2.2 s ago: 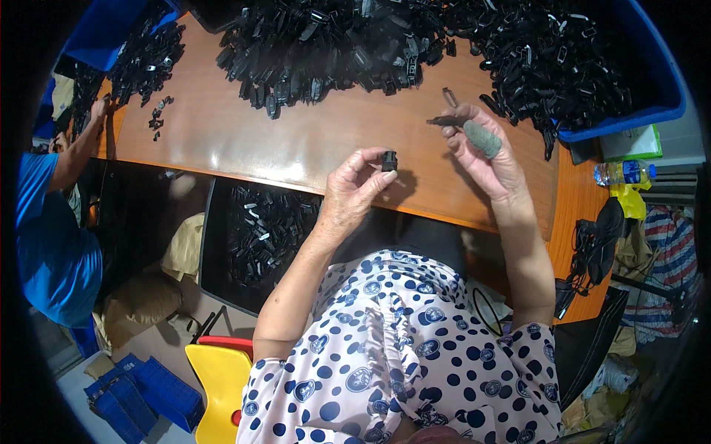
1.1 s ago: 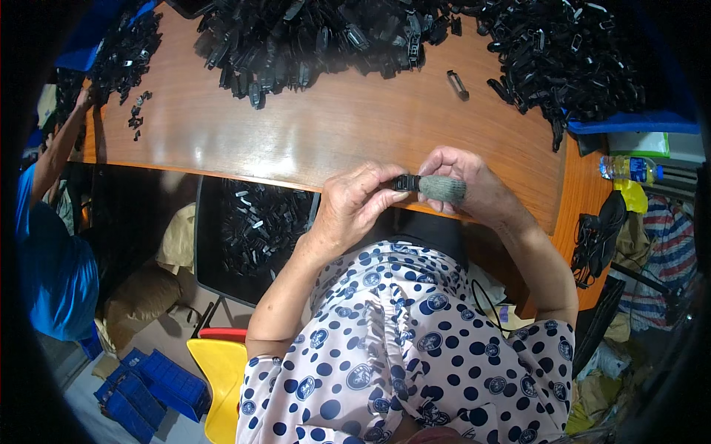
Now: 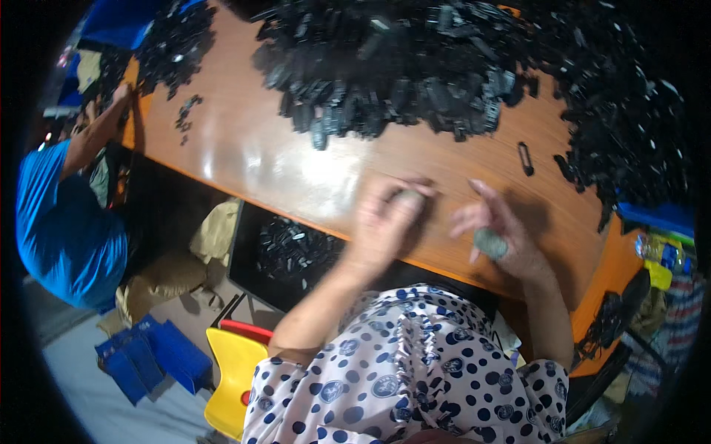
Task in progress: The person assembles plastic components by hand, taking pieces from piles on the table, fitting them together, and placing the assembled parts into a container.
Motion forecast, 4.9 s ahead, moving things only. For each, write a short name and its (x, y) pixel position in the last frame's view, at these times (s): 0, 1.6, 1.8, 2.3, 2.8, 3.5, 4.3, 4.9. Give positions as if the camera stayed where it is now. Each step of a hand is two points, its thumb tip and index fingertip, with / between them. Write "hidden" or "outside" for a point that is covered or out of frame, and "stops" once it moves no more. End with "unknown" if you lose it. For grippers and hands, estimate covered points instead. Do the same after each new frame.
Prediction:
black plastic loop clip: (526, 159) (462, 272) (456, 258) (448, 217) hidden hidden hidden hidden
black plastic buckle body: hidden (453, 271) (441, 256) (438, 218) hidden hidden hidden hidden
black plastic buckle body: hidden (329, 142) (329, 142) (329, 142) (319, 139) (415, 200) (458, 279) (383, 263)
black plastic loop clip: hidden hidden hidden hidden (560, 159) (501, 223) (468, 273) (398, 263)
left hand: (412, 196)/(415, 186) (452, 278)/(455, 263) (453, 271)/(450, 256) (453, 228)/(459, 217) (319, 146)/(305, 148) (419, 216)/(412, 185) (454, 278)/(455, 267) (389, 268)/(386, 249)
right hand: (471, 237)/(472, 185) (471, 279)/(470, 259) (464, 262)/(459, 246) (444, 250)/(447, 194) (565, 169)/(570, 161) (517, 232)/(515, 207) (479, 282)/(482, 265) (406, 276)/(384, 228)

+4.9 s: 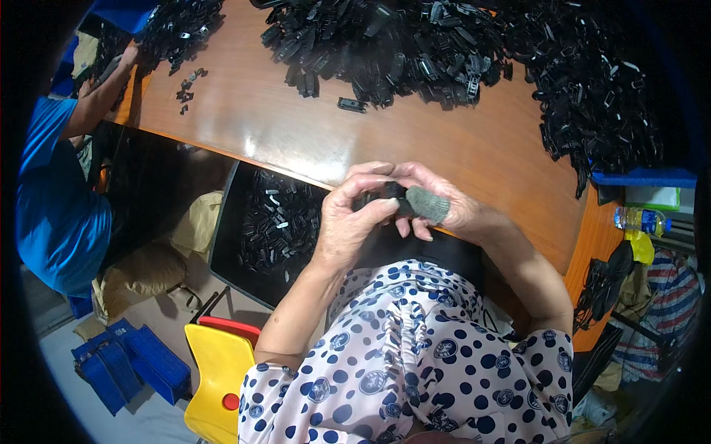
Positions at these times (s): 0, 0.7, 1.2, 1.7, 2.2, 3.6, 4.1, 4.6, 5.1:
black plastic buckle body: (390, 194) (320, 195) hidden hidden hidden hidden hidden hidden hidden
black plastic loop clip: (402, 200) (328, 200) hidden hidden hidden hidden hidden hidden hidden
black plastic buckle body: (351, 104) (351, 104) (351, 104) (350, 115) hidden (473, 201) (479, 193) (495, 148) hidden
black plastic loop clip: hidden hidden hidden (546, 118) (503, 167) (478, 204) (485, 197) (497, 155) hidden
left hand: (393, 206)/(390, 188) (320, 207)/(325, 198) (319, 130)/(317, 106) (343, 122)/(349, 109) (427, 194)/(437, 189) (468, 210)/(472, 198) (478, 209)/(477, 195) (499, 148)/(505, 149) (457, 84)/(466, 82)
right hand: (413, 202)/(387, 173) (332, 214)/(312, 178) (526, 144)/(533, 132) (544, 124)/(543, 119) (512, 176)/(509, 163) (488, 208)/(485, 197) (491, 201)/(478, 188) (495, 164)/(485, 139) (548, 157)/(549, 145)

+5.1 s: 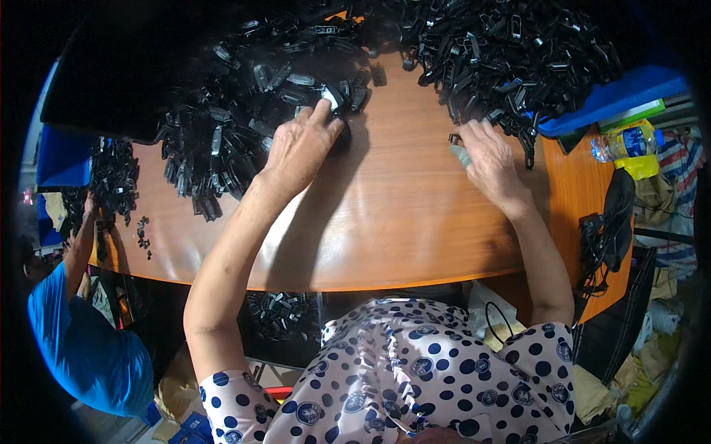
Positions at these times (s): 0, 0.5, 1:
black plastic loop clip: (457, 139) (409, 237) (401, 285)
black plastic buckle body: (330, 99) (384, 215) (389, 279)
left hand: (321, 135)/(331, 125) (384, 231)/(381, 208) (388, 285)/(389, 273)
right hand: (467, 145)/(462, 130) (423, 241)/(413, 216) (416, 287)/(407, 262)

